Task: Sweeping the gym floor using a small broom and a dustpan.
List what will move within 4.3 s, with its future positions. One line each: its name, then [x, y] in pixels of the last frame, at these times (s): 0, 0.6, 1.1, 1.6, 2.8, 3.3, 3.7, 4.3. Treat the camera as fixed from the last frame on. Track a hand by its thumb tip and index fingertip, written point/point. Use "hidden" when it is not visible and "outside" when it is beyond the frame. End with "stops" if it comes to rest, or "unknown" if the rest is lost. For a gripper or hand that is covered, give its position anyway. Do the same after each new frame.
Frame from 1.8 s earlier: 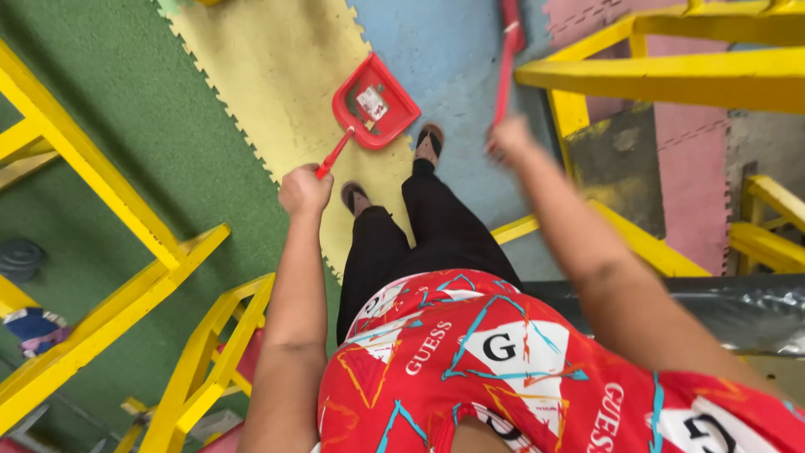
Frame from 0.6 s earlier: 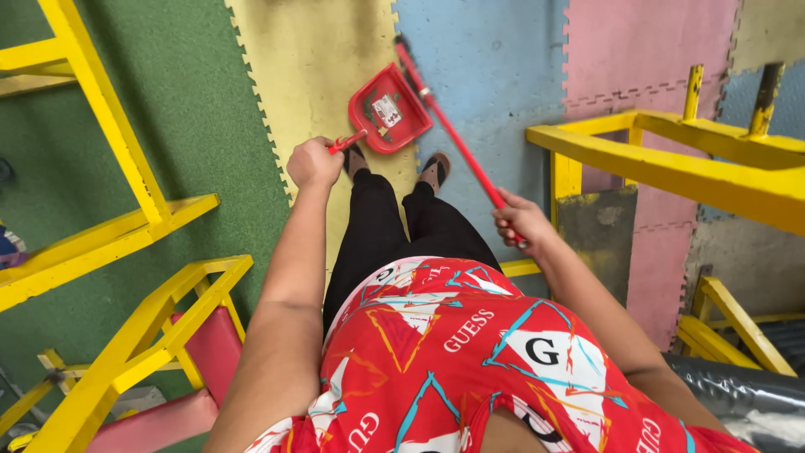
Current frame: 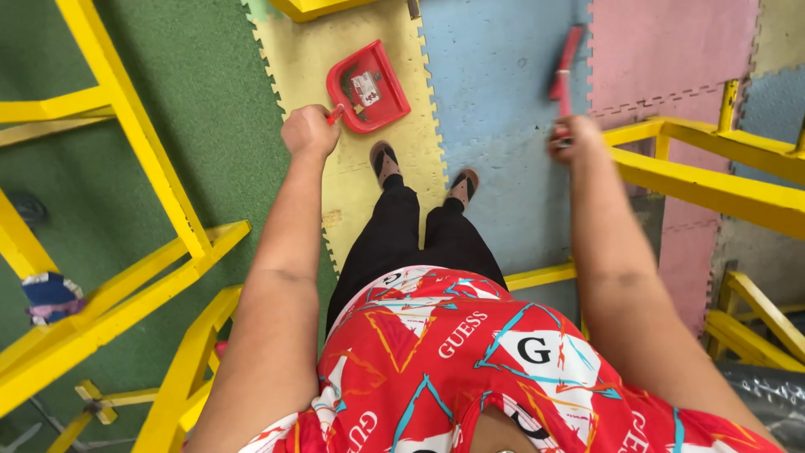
red long-handled dustpan: [366, 89] [360, 71] [396, 24] [417, 20] [224, 74] [200, 78] [197, 129] [199, 165]
small red broom: [563, 86] [457, 87] [594, 30] [460, 54] [342, 66] [325, 104] [402, 140] [304, 183]
left hand: [339, 117]/[328, 118] [314, 96]/[306, 91] [346, 58]/[341, 50] [360, 40]/[350, 34] [162, 107]/[152, 102] [139, 118]/[132, 111] [131, 160]/[126, 152] [133, 211]/[127, 201]
right hand: [559, 119]/[564, 122] [509, 161]/[502, 145] [580, 61]/[586, 65] [515, 122]/[507, 107] [326, 149]/[334, 135] [362, 189]/[370, 167] [395, 171]/[397, 173] [343, 262]/[352, 236]

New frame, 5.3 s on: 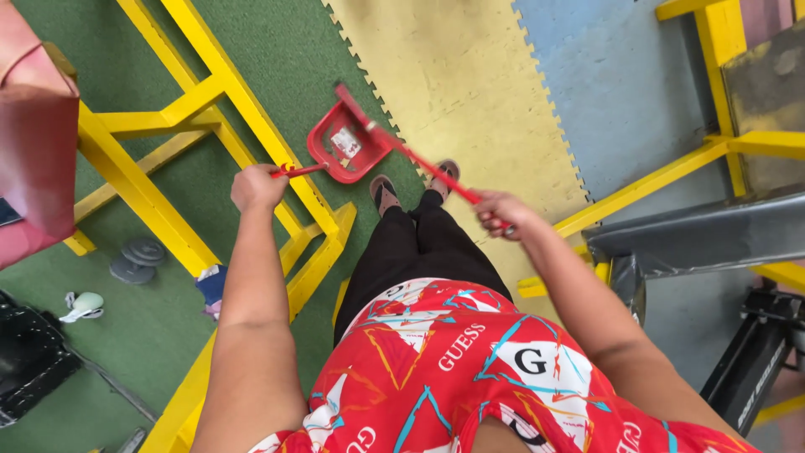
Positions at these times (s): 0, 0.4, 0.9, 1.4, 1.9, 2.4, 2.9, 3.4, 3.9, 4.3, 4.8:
red long-handled dustpan: [346, 143] [344, 129] [349, 133] [361, 145] [363, 147] [339, 144] [316, 137] [275, 68] [280, 33] [266, 47] [275, 91]
small red broom: [410, 154] [543, 87] [384, 146] [563, 195] [410, 185] [455, 227] [407, 116] outside [370, 26] outside outside
left hand: [284, 177]/[276, 170] [286, 171]/[278, 164] [286, 165]/[278, 156] [288, 170]/[283, 160] [301, 169]/[296, 159] [293, 177]/[291, 165] [272, 177]/[264, 172] [259, 133]/[252, 127] [252, 78]/[245, 76] [252, 100]/[244, 97] [303, 162]/[292, 159]
right hand: [477, 210]/[469, 190] [525, 124]/[530, 120] [422, 206]/[422, 183] [542, 217]/[547, 222] [452, 255]/[446, 237] [457, 245]/[460, 247] [462, 178]/[468, 177] [516, 24]/[523, 24] [457, 43]/[445, 43] outside outside

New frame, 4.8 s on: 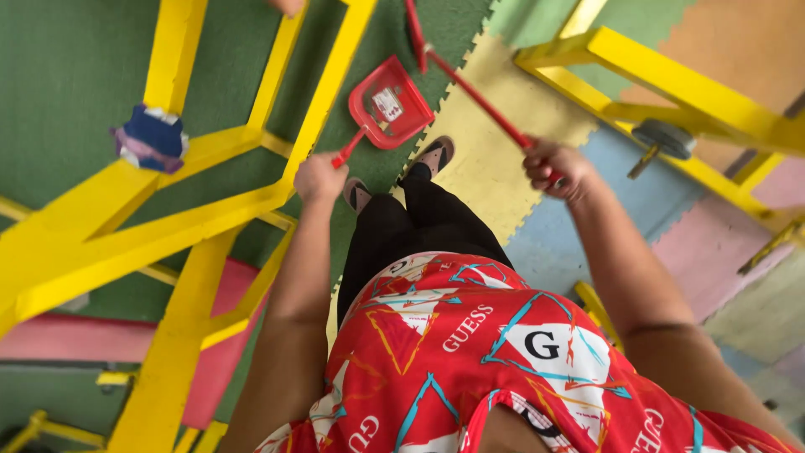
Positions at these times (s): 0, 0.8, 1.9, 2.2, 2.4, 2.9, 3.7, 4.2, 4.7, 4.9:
red long-handled dustpan: [387, 106] [321, 176] [315, 246] [307, 276] [297, 289] [296, 293] [309, 269] [330, 184] [329, 140] [330, 130]
small red broom: [468, 91] [391, 160] [395, 180] [424, 93] [383, 159] [368, 225] [369, 236] outside [373, 123] [425, 53]
left hand: [344, 167]/[339, 153] [329, 229]/[324, 225] [325, 290]/[321, 286] [314, 331]/[309, 323] [308, 335]/[304, 327] [301, 331]/[296, 325] [318, 321]/[310, 309] [330, 247]/[324, 244] [331, 177]/[324, 176] [334, 190]/[323, 182]
right hand: [530, 150]/[524, 138] [443, 208]/[438, 190] [469, 187]/[465, 183] [439, 120]/[445, 117] [404, 194]/[408, 190] [429, 221]/[432, 222] [429, 224]/[436, 226] outside [435, 118]/[425, 118] [517, 24]/[511, 33]

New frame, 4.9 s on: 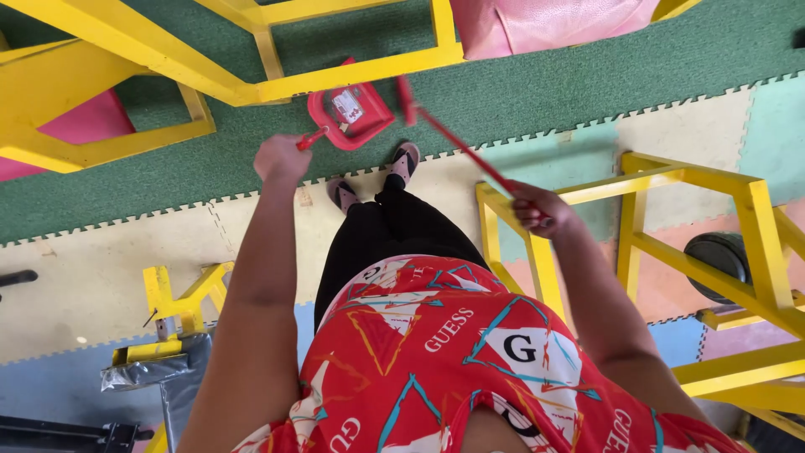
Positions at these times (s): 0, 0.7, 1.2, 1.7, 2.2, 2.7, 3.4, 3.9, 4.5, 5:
red long-handled dustpan: [348, 112] [350, 139] [341, 149] [359, 148] [492, 112] [594, 87] [609, 74] [635, 78] [778, 94] outside
small red broom: [458, 143] [397, 164] [515, 150] [409, 185] [637, 141] [599, 134] [643, 129] [663, 141] outside outside
left hand: [305, 153]/[302, 138] [310, 172]/[308, 159] [308, 186]/[308, 173] [324, 178]/[323, 165] [435, 137]/[430, 124] [548, 115]/[547, 101] [572, 102]/[568, 89] [594, 96]/[592, 81] [715, 95]/[719, 81] [785, 79]/[785, 68]
right hand: [517, 188]/[511, 189] [419, 212]/[420, 203] [490, 195]/[496, 198] [445, 238]/[443, 224] [630, 180]/[632, 180] [579, 194]/[582, 180] [607, 175]/[608, 169] [658, 220]/[648, 205] [775, 196]/[771, 186] [788, 184]/[786, 183]

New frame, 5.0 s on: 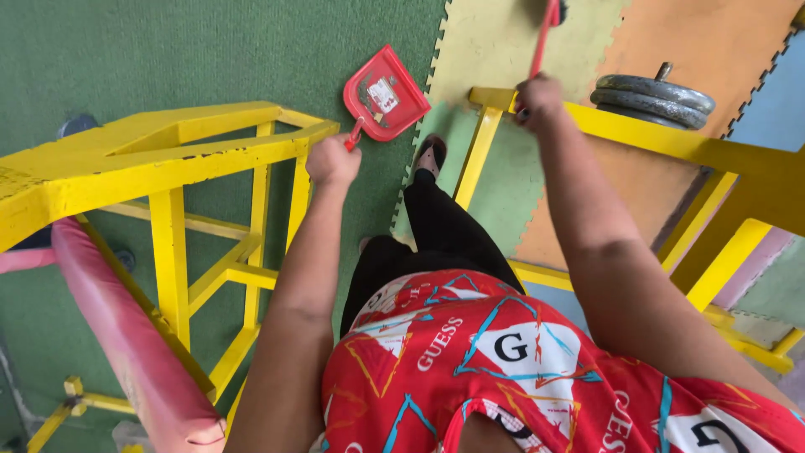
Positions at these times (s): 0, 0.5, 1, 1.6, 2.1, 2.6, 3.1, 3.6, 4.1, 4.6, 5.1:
red long-handled dustpan: [384, 97] [384, 74] outside outside outside outside outside outside outside outside outside
small red broom: [541, 47] [435, 101] outside outside [578, 16] outside outside outside outside outside outside
left hand: [357, 149]/[351, 137] [345, 97]/[336, 86] outside outside outside outside outside outside outside outside outside
right hand: [519, 85]/[518, 86] [497, 175]/[492, 150] [615, 27]/[620, 24] [461, 47]/[457, 37] [540, 64]/[542, 65] [581, 44]/[584, 26] [595, 9]/[586, 11] outside outside outside outside

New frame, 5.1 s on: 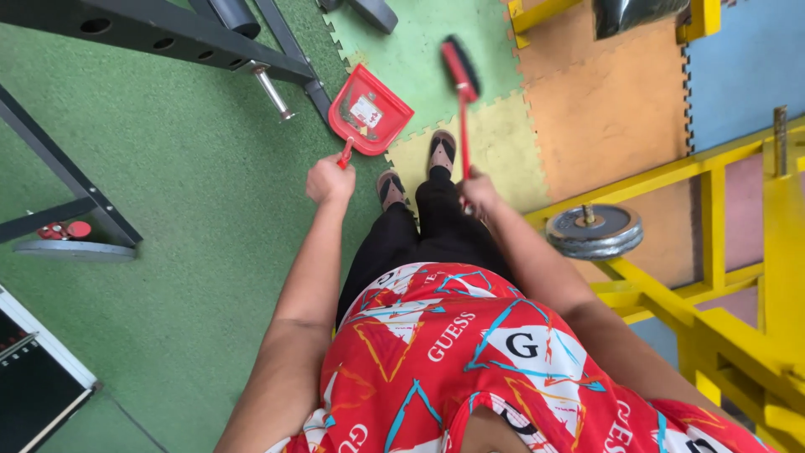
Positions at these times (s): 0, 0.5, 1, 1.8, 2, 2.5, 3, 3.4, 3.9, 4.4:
red long-handled dustpan: [367, 113] [373, 118] [368, 136] [295, 244] [269, 262] [257, 267] [245, 280] [206, 277] [203, 268] [198, 260]
small red broom: [463, 116] [524, 44] [425, 139] [451, 106] [365, 196] [348, 227] [292, 279] [216, 248] [209, 146] [195, 200]
left hand: [347, 165]/[341, 154] [359, 163]/[353, 151] [371, 173]/[360, 174] [288, 309]/[281, 305] [266, 311]/[264, 306] [259, 306]/[251, 306] [254, 313]/[247, 317] [222, 326]/[220, 327] [224, 318]/[227, 322] [221, 312]/[226, 316]
right hand: [459, 187]/[468, 168] [516, 110]/[516, 102] [493, 165]/[480, 154] [450, 129]/[461, 134] [370, 235]/[370, 238] [403, 260]/[397, 248] [330, 292]/[331, 288] [278, 258]/[279, 243] [263, 179]/[265, 181] [246, 195]/[249, 178]

